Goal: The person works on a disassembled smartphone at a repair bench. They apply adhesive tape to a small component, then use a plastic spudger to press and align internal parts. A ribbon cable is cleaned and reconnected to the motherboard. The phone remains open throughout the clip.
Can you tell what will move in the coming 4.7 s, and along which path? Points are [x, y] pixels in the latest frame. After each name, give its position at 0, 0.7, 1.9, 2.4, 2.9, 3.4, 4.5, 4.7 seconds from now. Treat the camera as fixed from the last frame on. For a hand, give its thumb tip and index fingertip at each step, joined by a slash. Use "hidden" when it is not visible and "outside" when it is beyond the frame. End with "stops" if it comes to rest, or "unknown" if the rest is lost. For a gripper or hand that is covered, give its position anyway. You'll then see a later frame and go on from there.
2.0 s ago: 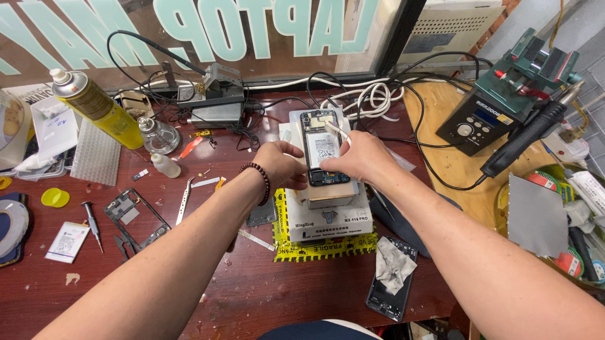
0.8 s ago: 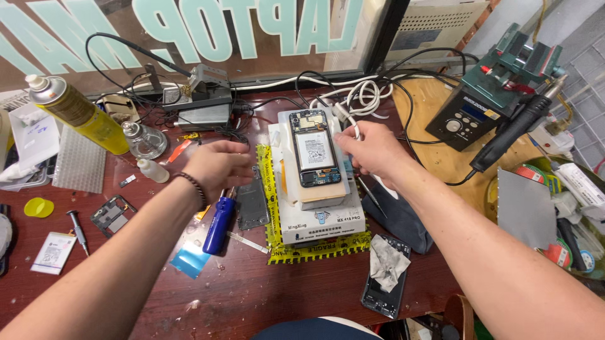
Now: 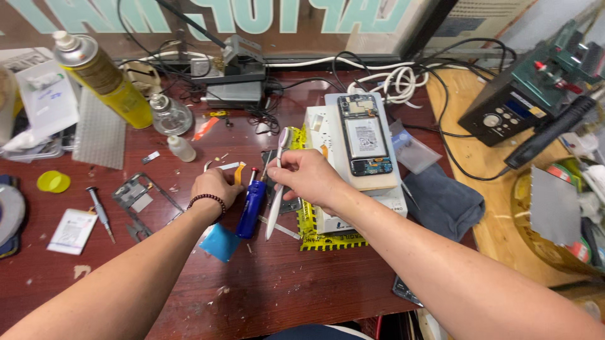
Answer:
white toothbrush: [279, 183] [369, 137] [395, 116] [328, 134] [138, 61] [106, 54] [133, 80] [134, 91]
orange ribbon cable: [238, 175] [362, 123] hidden hidden outside hidden hidden hidden
left hand: [241, 185]/[234, 181] [280, 135]/[276, 140] [349, 131]/[358, 129] [285, 134]/[291, 136] [58, 94]/[75, 98] [48, 84]/[72, 87] [70, 94]/[84, 96] [66, 84]/[82, 88]
right hand: [270, 171]/[269, 174] [347, 118]/[339, 117] [369, 122]/[359, 111] [303, 105]/[299, 111] [116, 52]/[108, 34] [90, 46]/[60, 19] [118, 84]/[79, 54] [116, 87]/[78, 56]

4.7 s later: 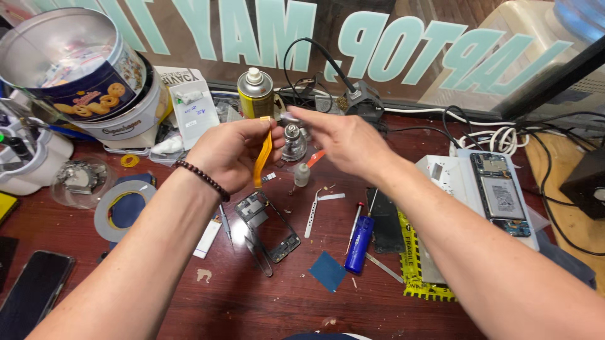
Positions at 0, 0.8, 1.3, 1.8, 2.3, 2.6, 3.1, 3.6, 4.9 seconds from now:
white toothbrush: [323, 135] [325, 176] [337, 151] [344, 142] [342, 138] [337, 150] [337, 151] [315, 148] [278, 93]
orange ribbon cable: [264, 153] [281, 139] [266, 138] [308, 133] [255, 163] [267, 172] [272, 162] [278, 148] [244, 150]
left hand: [264, 120]/[271, 124] [279, 122]/[287, 127] [281, 131]/[282, 132] [284, 139]/[289, 138] [248, 164]/[249, 163] [260, 165]/[268, 159] [263, 152]/[261, 151] [279, 155]/[273, 148] [251, 126]/[258, 121]
right hand: [308, 129]/[289, 101] [295, 166]/[297, 165] [304, 143]/[308, 132] [316, 131]/[319, 124] [319, 132]/[318, 126] [318, 145]/[316, 139] [313, 148]/[313, 142] [287, 143]/[288, 139] [265, 83]/[253, 62]

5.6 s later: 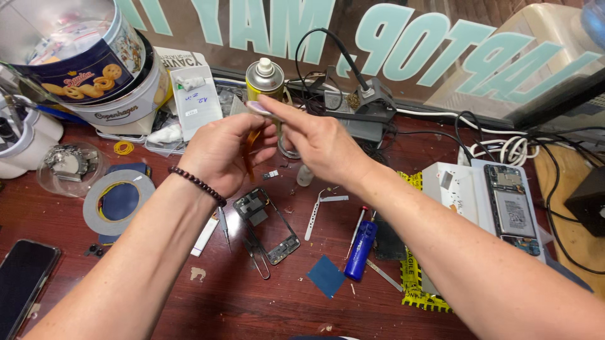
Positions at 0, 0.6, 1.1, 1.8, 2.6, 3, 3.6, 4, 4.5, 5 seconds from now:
white toothbrush: [291, 131] [315, 146] [346, 147] [329, 213] stops
orange ribbon cable: [251, 147] [269, 156] [270, 157] [309, 175] [547, 214] [579, 218] [563, 221] [559, 205] [559, 201] [544, 198]
left hand: [260, 117]/[267, 121] [281, 130]/[289, 133] [289, 133]/[295, 141] [316, 150]/[321, 144] [539, 221]/[546, 224] [560, 211]/[549, 200] [557, 220]/[553, 222] [530, 185]/[539, 212] [544, 200]/[534, 203] [530, 185]/[521, 185]
right hand: [293, 128]/[271, 95] [320, 145]/[302, 108] [332, 145]/[315, 111] [347, 199]/[353, 180] [583, 191]/[541, 196] outside/[599, 190] [590, 199]/[573, 184] [602, 188]/[587, 186] [590, 198]/[576, 195] [567, 221]/[552, 211]

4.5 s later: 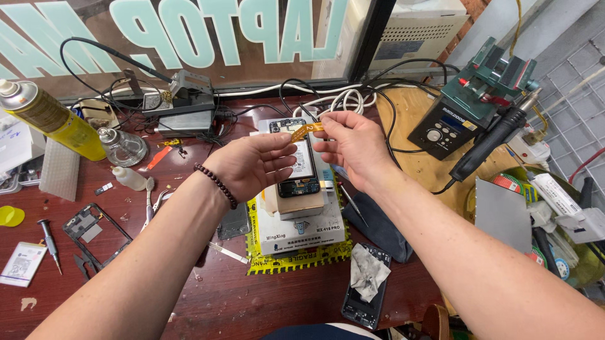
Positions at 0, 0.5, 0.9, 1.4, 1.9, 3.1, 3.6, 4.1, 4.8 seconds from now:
orange ribbon cable: [304, 131] [297, 132] [284, 149] [295, 151] [282, 134] [288, 144] [293, 148] stops
left hand: [282, 133]/[286, 139] [278, 124]/[277, 127] [292, 149]/[290, 150] [296, 153]/[294, 154] [283, 137]/[279, 136] [289, 146]/[284, 145] [293, 150]/[289, 149] [295, 153]/[292, 153] [297, 182]/[284, 179]
right hand: [327, 121]/[323, 122] [319, 147]/[313, 142] [306, 126]/[296, 110] [310, 127]/[309, 109] [322, 184]/[317, 174] [312, 192]/[309, 180] [311, 196]/[313, 178] [309, 200]/[309, 183] [311, 199]/[313, 180]

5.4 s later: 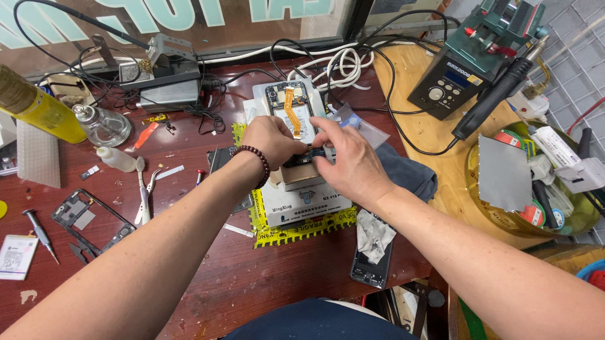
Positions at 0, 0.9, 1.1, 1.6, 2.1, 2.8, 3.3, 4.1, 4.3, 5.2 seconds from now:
curved metal tweezers: [147, 196] [147, 196] [147, 196] [147, 196] [147, 196] [186, 135] [213, 94] [342, 149] stops
left hand: [303, 149]/[289, 144] [301, 149]/[290, 145] [301, 149]/[290, 144] [279, 132]/[270, 134] [174, 196]/[166, 199] [163, 183]/[153, 179] [201, 84]/[200, 89] [299, 147]/[296, 142] stops
right hand: [318, 160]/[314, 121] [318, 157]/[301, 118] [319, 157]/[302, 121] [332, 117]/[327, 113] [321, 114]/[315, 113] [331, 113]/[325, 112] [313, 84]/[302, 81] [338, 158]/[328, 142] [336, 161]/[327, 147] [335, 160]/[323, 147]

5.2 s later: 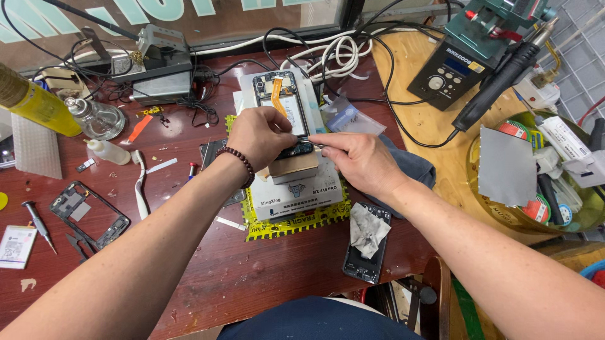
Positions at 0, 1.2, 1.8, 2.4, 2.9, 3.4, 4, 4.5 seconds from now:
left hand: [294, 140]/[287, 133] [290, 145]/[278, 141] [290, 147]/[279, 143] [290, 146]/[278, 142] [290, 146]/[279, 143] [290, 143]/[279, 143] stops
right hand: [325, 152]/[313, 139] [320, 143]/[313, 137] [321, 144]/[315, 137] [322, 141]/[315, 134] [318, 143]/[312, 137] [323, 139]/[319, 128] [308, 147]/[302, 135] [308, 148]/[301, 138]

